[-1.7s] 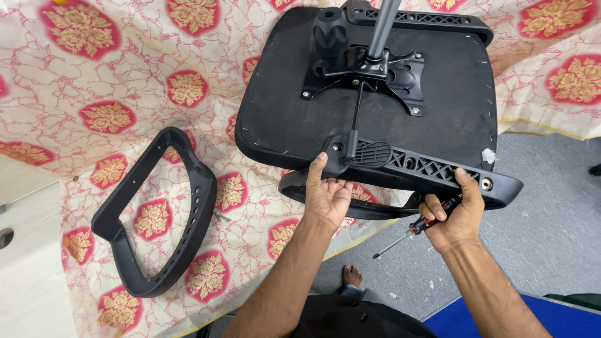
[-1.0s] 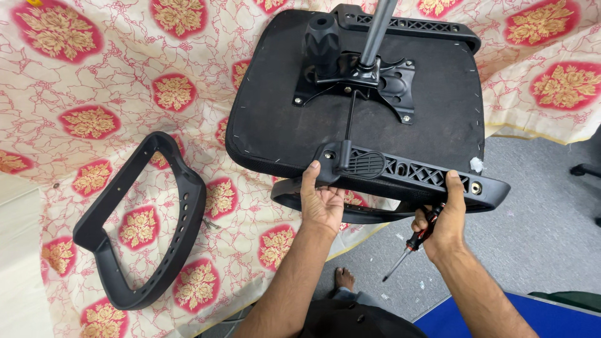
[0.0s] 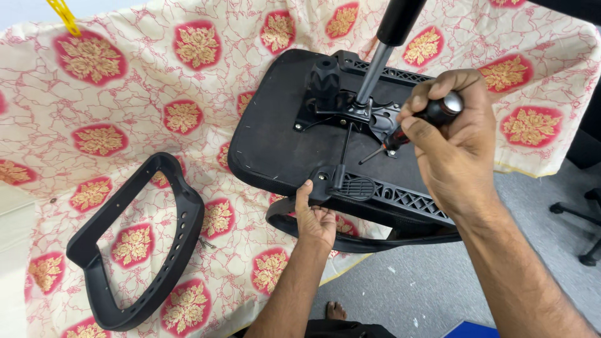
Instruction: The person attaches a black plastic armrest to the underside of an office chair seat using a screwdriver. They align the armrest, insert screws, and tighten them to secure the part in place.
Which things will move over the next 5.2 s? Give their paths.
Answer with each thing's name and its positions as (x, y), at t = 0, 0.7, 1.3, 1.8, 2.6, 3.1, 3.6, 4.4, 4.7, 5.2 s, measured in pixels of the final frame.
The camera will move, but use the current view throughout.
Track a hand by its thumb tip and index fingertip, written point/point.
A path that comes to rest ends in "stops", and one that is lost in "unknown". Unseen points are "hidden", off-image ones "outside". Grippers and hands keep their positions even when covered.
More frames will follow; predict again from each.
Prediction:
black and red screwdriver: (413, 127) (345, 139) (332, 137) (337, 125) (318, 119) (316, 120) (312, 121) (313, 122) (319, 125) (323, 126)
black plastic armrest: (380, 208) (375, 211) (373, 212) (370, 211) (367, 210) stops
right hand: (404, 124)/(432, 99) (334, 133)/(339, 119) (330, 133)/(332, 104) (337, 115)/(344, 80) (323, 110)/(320, 77) (322, 112)/(319, 79) (312, 113)/(311, 81) (316, 113)/(312, 84) (316, 116)/(318, 85) (319, 115)/(325, 88)

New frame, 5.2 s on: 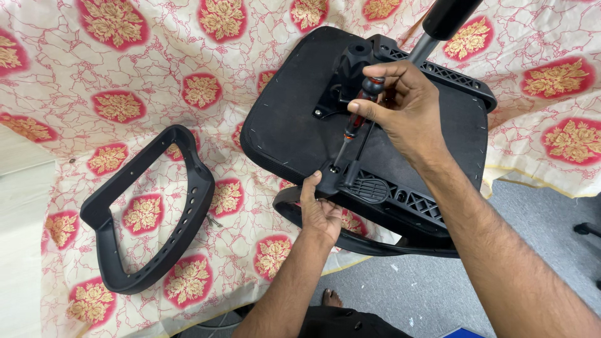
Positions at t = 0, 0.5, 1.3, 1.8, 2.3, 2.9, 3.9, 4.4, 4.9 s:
black and red screwdriver: (357, 118) (358, 119) (361, 117) (358, 117) (346, 112) (349, 114) (343, 117) (351, 117) (351, 115)
right hand: (355, 106)/(366, 75) (368, 109)/(373, 78) (369, 106)/(378, 71) (352, 106)/(374, 73) (339, 104)/(353, 66) (346, 104)/(355, 70) (347, 109)/(348, 74) (348, 106)/(359, 71) (346, 102)/(358, 69)

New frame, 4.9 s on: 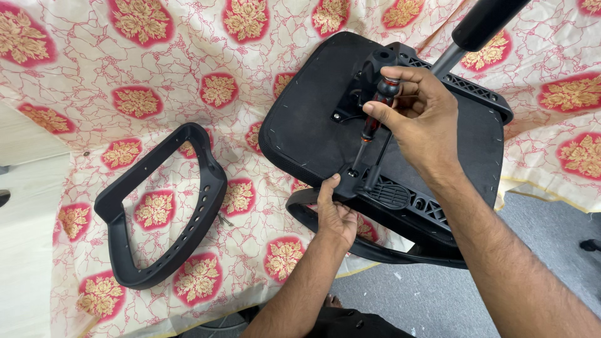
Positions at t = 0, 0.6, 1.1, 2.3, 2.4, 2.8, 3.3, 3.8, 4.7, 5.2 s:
right hand: (369, 107)/(383, 75) (361, 114)/(372, 78) (367, 111)/(381, 79) (358, 122)/(373, 84) (356, 121)/(371, 83) (365, 118)/(375, 80) (367, 120)/(374, 85) (369, 122)/(370, 83) (369, 116)/(382, 77) (374, 115)/(387, 76)

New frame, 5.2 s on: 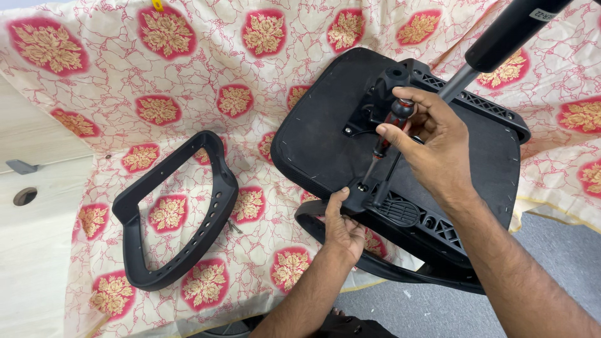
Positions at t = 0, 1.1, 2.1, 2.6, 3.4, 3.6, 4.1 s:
right hand: (381, 132)/(395, 94) (395, 127)/(398, 97) (401, 130)/(402, 96) (392, 134)/(400, 98) (394, 132)/(406, 96) (402, 134)/(405, 98) (401, 135)/(407, 97)

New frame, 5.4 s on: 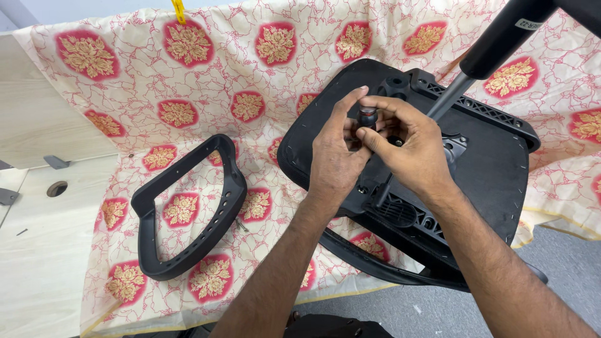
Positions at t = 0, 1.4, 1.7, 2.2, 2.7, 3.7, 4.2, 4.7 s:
left hand: (375, 136)/(362, 88) (382, 143)/(379, 98) (382, 140)/(380, 91) (387, 139)/(382, 88) (385, 140)/(382, 91) (382, 141)/(382, 97) stops
right hand: (360, 134)/(363, 103) (381, 129)/(386, 99) (380, 130)/(383, 97) (383, 131)/(386, 98) stops

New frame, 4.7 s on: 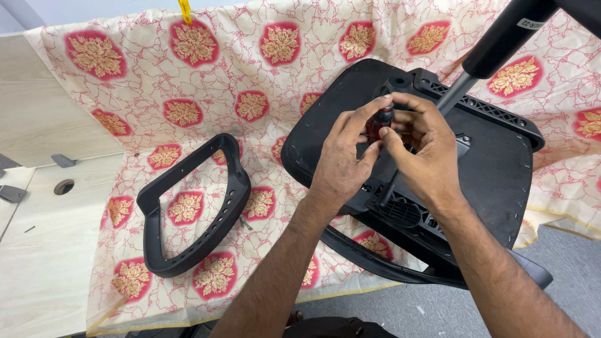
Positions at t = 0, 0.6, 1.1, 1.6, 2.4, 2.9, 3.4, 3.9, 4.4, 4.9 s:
right hand: (383, 133)/(391, 100) (370, 138)/(384, 101) (370, 134)/(385, 99) (376, 137)/(383, 101) (373, 135)/(382, 100) (371, 134)/(380, 99) (373, 134)/(381, 101) (375, 134)/(379, 105) (378, 134)/(384, 103) (371, 131)/(384, 104)

